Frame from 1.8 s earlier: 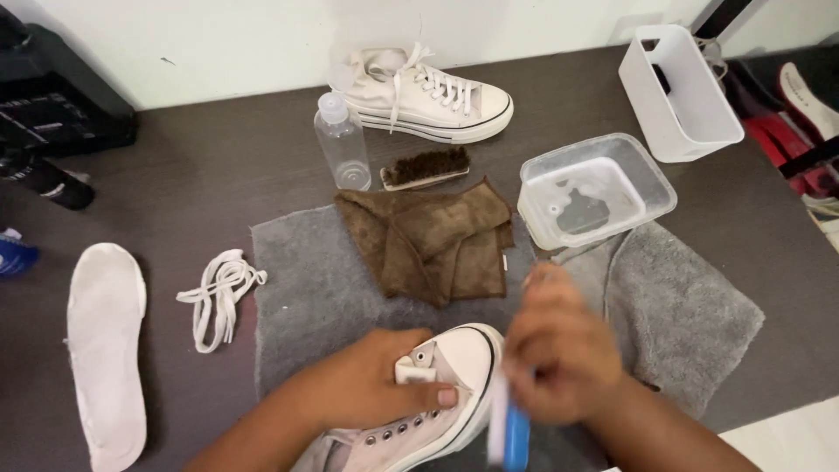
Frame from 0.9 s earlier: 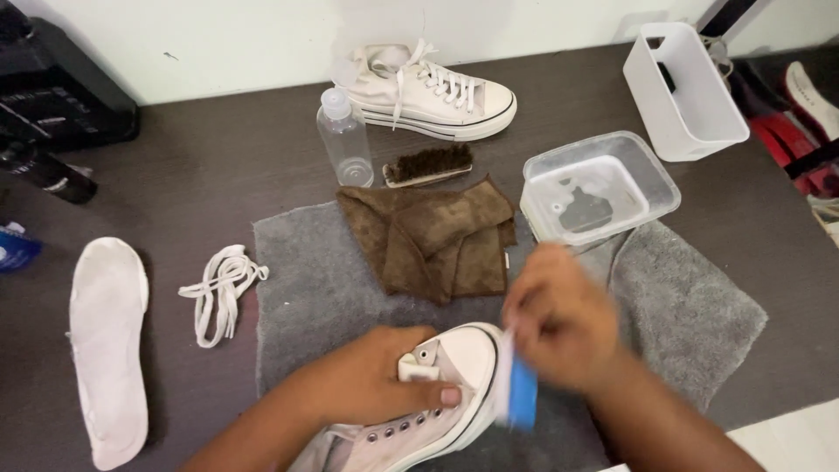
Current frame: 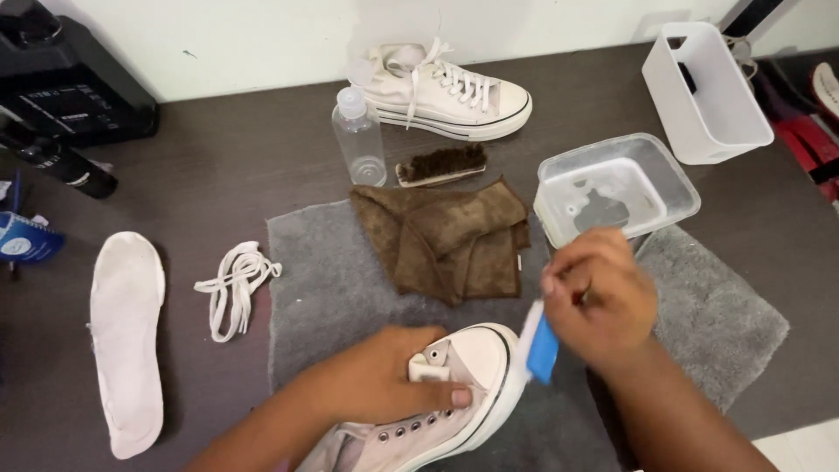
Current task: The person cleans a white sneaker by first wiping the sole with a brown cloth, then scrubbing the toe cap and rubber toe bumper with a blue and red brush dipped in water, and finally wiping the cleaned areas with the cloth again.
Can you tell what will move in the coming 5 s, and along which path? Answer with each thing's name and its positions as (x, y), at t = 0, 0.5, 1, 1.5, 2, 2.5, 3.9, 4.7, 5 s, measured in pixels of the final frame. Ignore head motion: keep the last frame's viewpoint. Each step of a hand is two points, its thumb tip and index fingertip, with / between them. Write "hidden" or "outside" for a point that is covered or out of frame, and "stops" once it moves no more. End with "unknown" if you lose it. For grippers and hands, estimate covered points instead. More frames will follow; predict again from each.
blue and red scrub brush: (551, 315) (518, 419) (549, 327) (529, 377) (527, 382) (526, 377) (549, 333) (516, 418) (516, 417)
left hand: (467, 397)/(453, 380) (466, 396)/(450, 377) (464, 392)/(445, 378) (463, 388)/(450, 374) (462, 388)/(441, 376) (463, 385)/(448, 373) (458, 382)/(446, 369) (464, 396)/(442, 380) (464, 395)/(443, 377)
right hand: (542, 291)/(556, 315) (510, 389)/(520, 389) (547, 305)/(565, 322) (529, 352)/(549, 364) (533, 357)/(539, 369) (528, 357)/(538, 371) (542, 320)/(555, 337) (516, 361)/(518, 367) (511, 373)/(511, 367)

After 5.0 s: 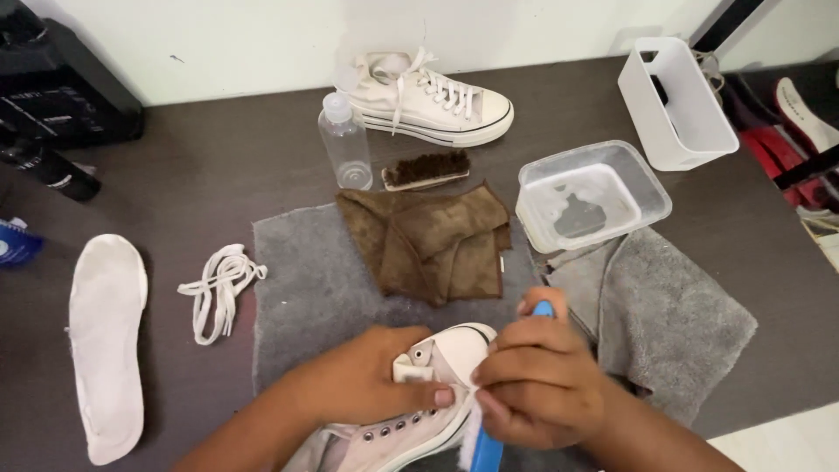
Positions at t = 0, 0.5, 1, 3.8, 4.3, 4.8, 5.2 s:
white unlaced sneaker: (409, 422) (412, 421) (407, 421) (392, 414) (384, 416) (388, 410) (388, 404)
blue and red scrub brush: (501, 413) (532, 320) (498, 417) (524, 342) (484, 428) (523, 343) (515, 354)
left hand: (452, 394)/(432, 377) (453, 394)/(430, 378) (451, 395)/(429, 379) (439, 373)/(432, 362) (437, 379)/(423, 368) (434, 369)/(427, 358) (439, 365)/(432, 357)
right hand: (496, 370)/(496, 365) (523, 300)/(535, 316) (495, 382)/(486, 366) (517, 327)/(509, 328) (493, 409)/(495, 397) (516, 333)/(508, 328) (513, 344)/(524, 349)

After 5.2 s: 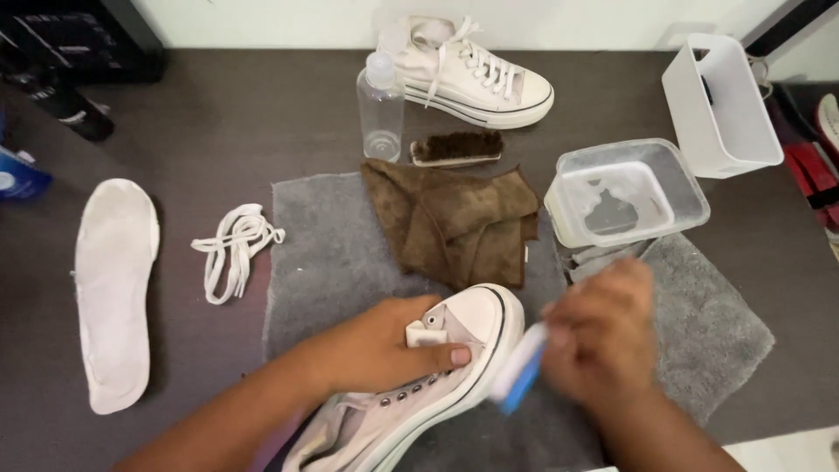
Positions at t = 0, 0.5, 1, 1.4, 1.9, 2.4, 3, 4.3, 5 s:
white unlaced sneaker: (410, 391) (412, 373) (374, 320) (358, 314) (351, 323) (353, 333) (352, 333) (338, 370) (362, 330)
blue and red scrub brush: (540, 351) (662, 315) (537, 280) (449, 323) (365, 442) stops
brown cloth: (452, 223) (452, 223) (452, 223) (452, 223) (452, 223) (452, 222) (462, 251) (370, 304) (497, 209)
left hand: (467, 357)/(455, 347) (449, 341)/(462, 324) (379, 261)/(407, 268) (363, 237)/(388, 265) (361, 233)/(390, 265) (369, 249)/(395, 266) (368, 247)/(396, 267) (372, 253)/(407, 254) (372, 251)/(405, 260)
right hand: (544, 343)/(553, 349) (643, 308)/(626, 318) (536, 298)/(553, 296) (471, 348)/(475, 336) (456, 308)/(464, 245) (419, 257)/(414, 223) (424, 251)/(435, 217) (385, 369)/(328, 339) (532, 193)/(528, 163)

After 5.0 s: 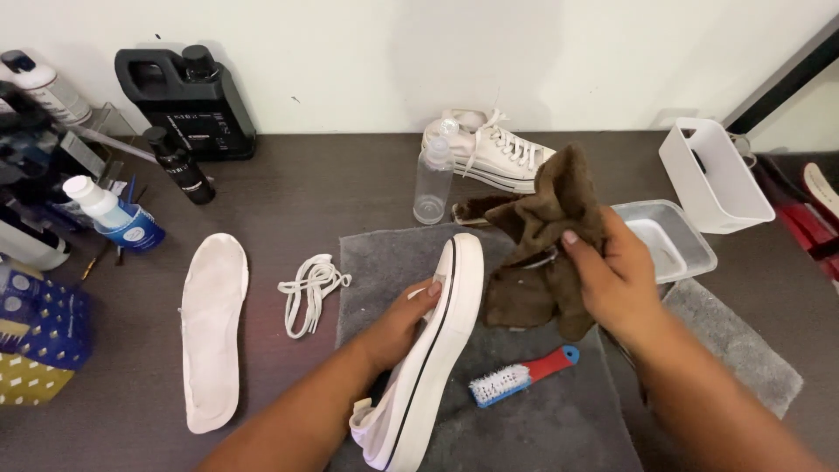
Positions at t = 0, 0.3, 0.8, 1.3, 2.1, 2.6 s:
brown cloth: (544, 249) (532, 249) (454, 286) (458, 329) (511, 231) (505, 285)
left hand: (436, 287)/(461, 296) (438, 287)/(464, 299) (447, 291)/(468, 290) (456, 291)/(474, 289) (448, 300)/(471, 305) (446, 297)/(467, 306)
right hand: (573, 235)/(568, 213) (573, 228)/(561, 198) (467, 332)/(437, 317) (476, 384)/(450, 369) (539, 247)/(509, 222) (520, 337)/(499, 306)

